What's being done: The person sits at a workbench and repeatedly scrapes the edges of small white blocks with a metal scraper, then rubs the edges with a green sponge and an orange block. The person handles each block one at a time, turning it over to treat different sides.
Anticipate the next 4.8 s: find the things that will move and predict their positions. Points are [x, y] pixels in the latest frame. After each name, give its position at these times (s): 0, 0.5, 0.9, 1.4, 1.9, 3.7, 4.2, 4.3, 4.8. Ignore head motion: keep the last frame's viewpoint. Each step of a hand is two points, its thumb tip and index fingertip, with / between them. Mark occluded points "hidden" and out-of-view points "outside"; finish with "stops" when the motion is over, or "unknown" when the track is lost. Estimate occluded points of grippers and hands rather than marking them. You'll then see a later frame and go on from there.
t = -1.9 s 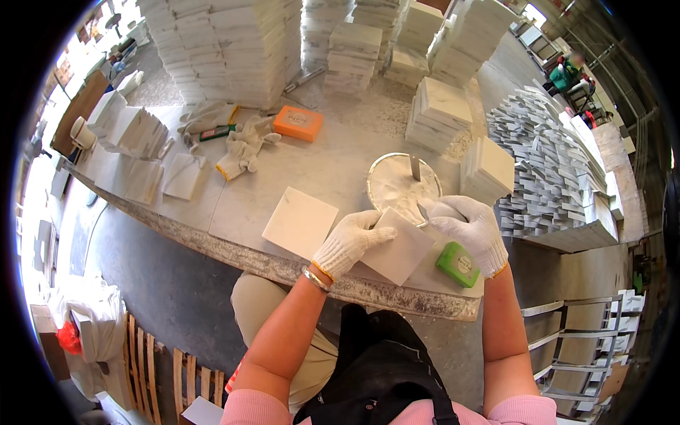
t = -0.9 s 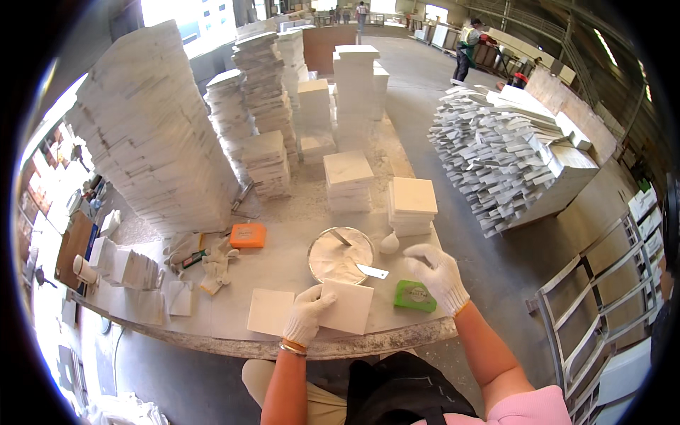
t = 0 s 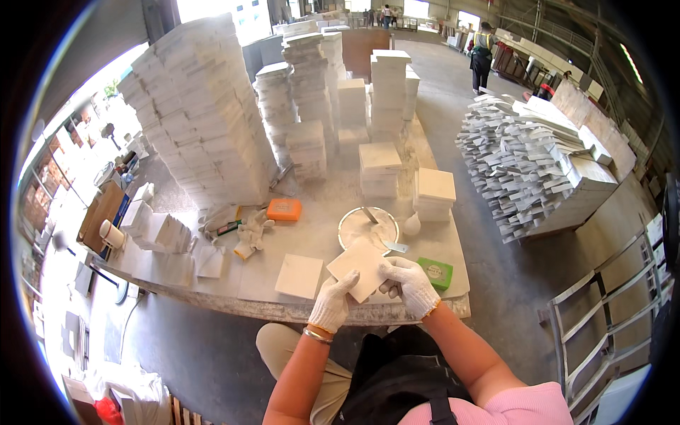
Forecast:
white square marble tile: [359, 270] [348, 266] [345, 261] [350, 254] [343, 239] [444, 279] stops
flat metal scraper blade: [395, 246] [389, 245] [387, 242] [374, 233] [436, 258] [479, 278] [476, 281] [475, 284] [468, 301]
green sponge block: [433, 273] [433, 273] [433, 273] [433, 273] [433, 273] [416, 249] [410, 246] stops
left hand: [352, 268]/[357, 259] [346, 262]/[346, 256] [344, 256]/[345, 253] [352, 249]/[352, 245] [347, 241]/[339, 226] [446, 277]/[444, 273] [439, 280]/[418, 260] [437, 282]/[417, 260] [442, 300]/[441, 263]
right hand: [385, 263]/[379, 267] [401, 239]/[408, 231] [392, 243]/[391, 242] [387, 236]/[381, 230] [447, 268]/[445, 264] [485, 287]/[483, 286] [482, 293]/[481, 284] [477, 297]/[479, 285] [473, 312]/[475, 297]

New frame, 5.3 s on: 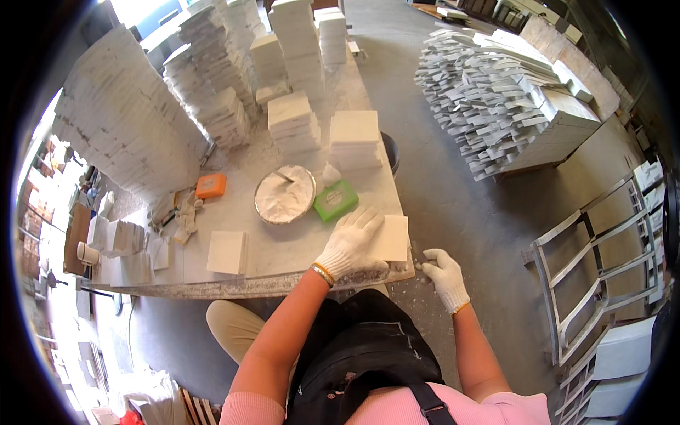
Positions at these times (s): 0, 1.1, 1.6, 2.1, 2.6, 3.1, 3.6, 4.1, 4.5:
flat metal scraper blade: [420, 266] [404, 214] [401, 213] [408, 205] [401, 216] [402, 217] [409, 223] [399, 216] [402, 216]
right hand: [427, 266]/[426, 255] [416, 219]/[411, 212] [414, 218]/[408, 212] [421, 213]/[413, 207] [414, 220]/[408, 213] [416, 223]/[411, 216] [421, 234]/[416, 227] [413, 220]/[407, 216] [414, 222]/[409, 216]

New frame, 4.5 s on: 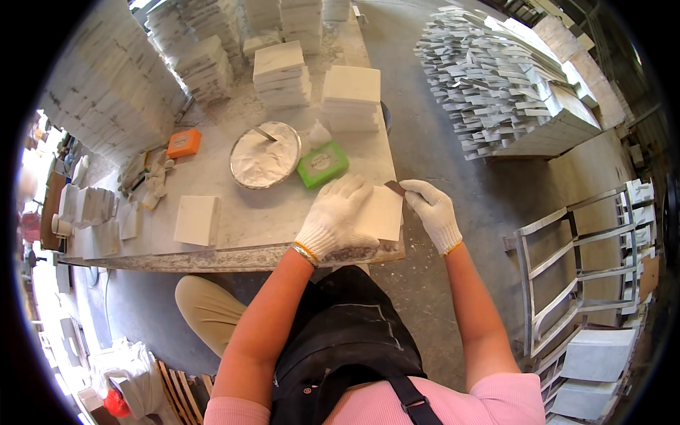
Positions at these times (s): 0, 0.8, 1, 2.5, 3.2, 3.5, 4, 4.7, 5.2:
white square marble tile: [377, 212] [377, 214] [376, 213] [375, 214] [366, 212] [391, 205] [387, 227] [396, 213] [403, 203]
flat metal scraper blade: [396, 188] [389, 202] [391, 189] [448, 237] [299, 169] [280, 164] [279, 173] stops
left hand: [369, 239]/[367, 186] [369, 240]/[368, 187] [368, 239]/[368, 187] [385, 251]/[382, 218] [388, 231]/[388, 203] [395, 227]/[389, 192] [396, 225]/[388, 189] [397, 236]/[395, 212] [397, 246]/[396, 222]
right hand: [409, 196]/[403, 189] [403, 204]/[398, 196] [404, 195]/[400, 185] [447, 246]/[450, 222] [329, 176]/[322, 160] [291, 168]/[293, 164] [335, 190]/[335, 163] [198, 168]/[188, 141] [195, 152]/[191, 137]

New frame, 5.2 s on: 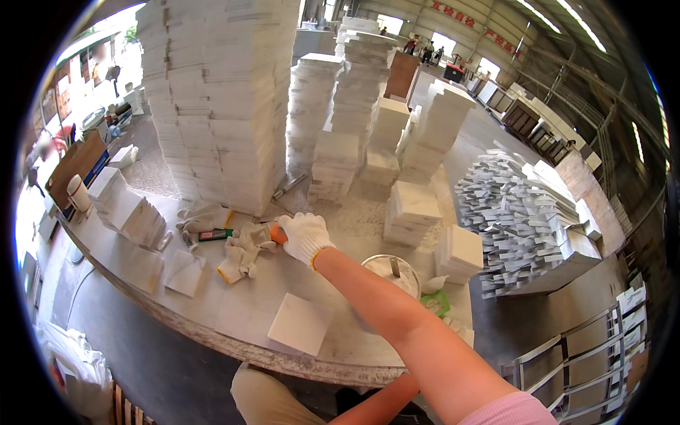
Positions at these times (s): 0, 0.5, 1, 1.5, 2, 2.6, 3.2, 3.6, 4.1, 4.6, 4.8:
orange sanding block: [283, 232] [497, 313] [493, 345] [480, 335] [481, 339] [479, 332] stops
left hand: [455, 370]/[453, 352] [452, 355]/[455, 327] [456, 368]/[462, 333] stops
right hand: [286, 241]/[285, 224] [497, 316]/[498, 289] [498, 344]/[494, 330] [481, 333]/[479, 321] [482, 337]/[482, 322] [479, 330]/[479, 317] [479, 333]/[479, 319] [482, 334]/[480, 321] [481, 333]/[480, 321] [489, 331]/[478, 321] [482, 333]/[478, 321]

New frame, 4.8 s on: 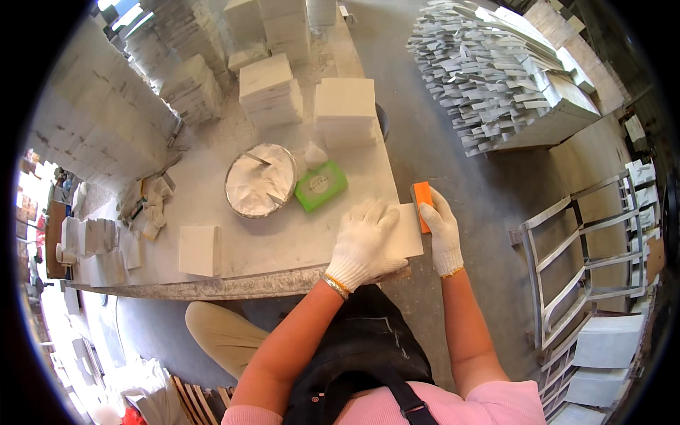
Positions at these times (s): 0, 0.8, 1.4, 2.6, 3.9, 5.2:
white square marble tile: [399, 232] [397, 231] [395, 231] [399, 230] [392, 232] [327, 309]
orange sanding block: [423, 207] [420, 210] [417, 222] [423, 213] [437, 214] [331, 238]
left hand: [400, 257]/[394, 215] [400, 257]/[393, 214] [402, 259]/[393, 213] [399, 257]/[393, 215] [395, 259]/[388, 211] [324, 362]/[320, 276]
right hand: [425, 207]/[424, 190] [418, 216]/[423, 192] [415, 225]/[426, 198] [425, 210]/[426, 189] [439, 215]/[440, 196] [367, 254]/[359, 230]

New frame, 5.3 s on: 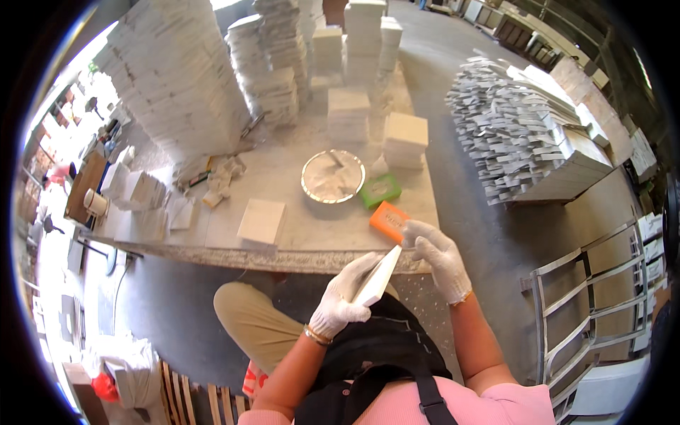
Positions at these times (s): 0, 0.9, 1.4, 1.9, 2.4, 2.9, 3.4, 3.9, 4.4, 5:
white square marble tile: [377, 277] [348, 245] [339, 233] [342, 232] [339, 230] [339, 232] [342, 228] [343, 228] [354, 225] [347, 230]
flat metal scraper blade: [347, 190] [347, 190] [347, 190] [350, 187] [336, 225] [337, 233] [342, 225] [340, 228] [370, 193] [333, 163]
left hand: [368, 317]/[372, 257] [345, 256]/[344, 241] [334, 242]/[336, 225] [337, 243]/[336, 227] [339, 238]/[336, 226] [334, 238]/[336, 227] [339, 239]/[339, 225] [338, 236]/[339, 225] [340, 242]/[346, 223] [338, 236]/[343, 225]
right hand: [417, 242]/[408, 226] [368, 247]/[370, 237] [378, 230]/[372, 218] [350, 191]/[352, 187] [359, 217]/[346, 211] [367, 221]/[345, 220] [362, 217]/[351, 214] [371, 220]/[349, 215] [389, 202]/[381, 186] [352, 164]/[347, 155]

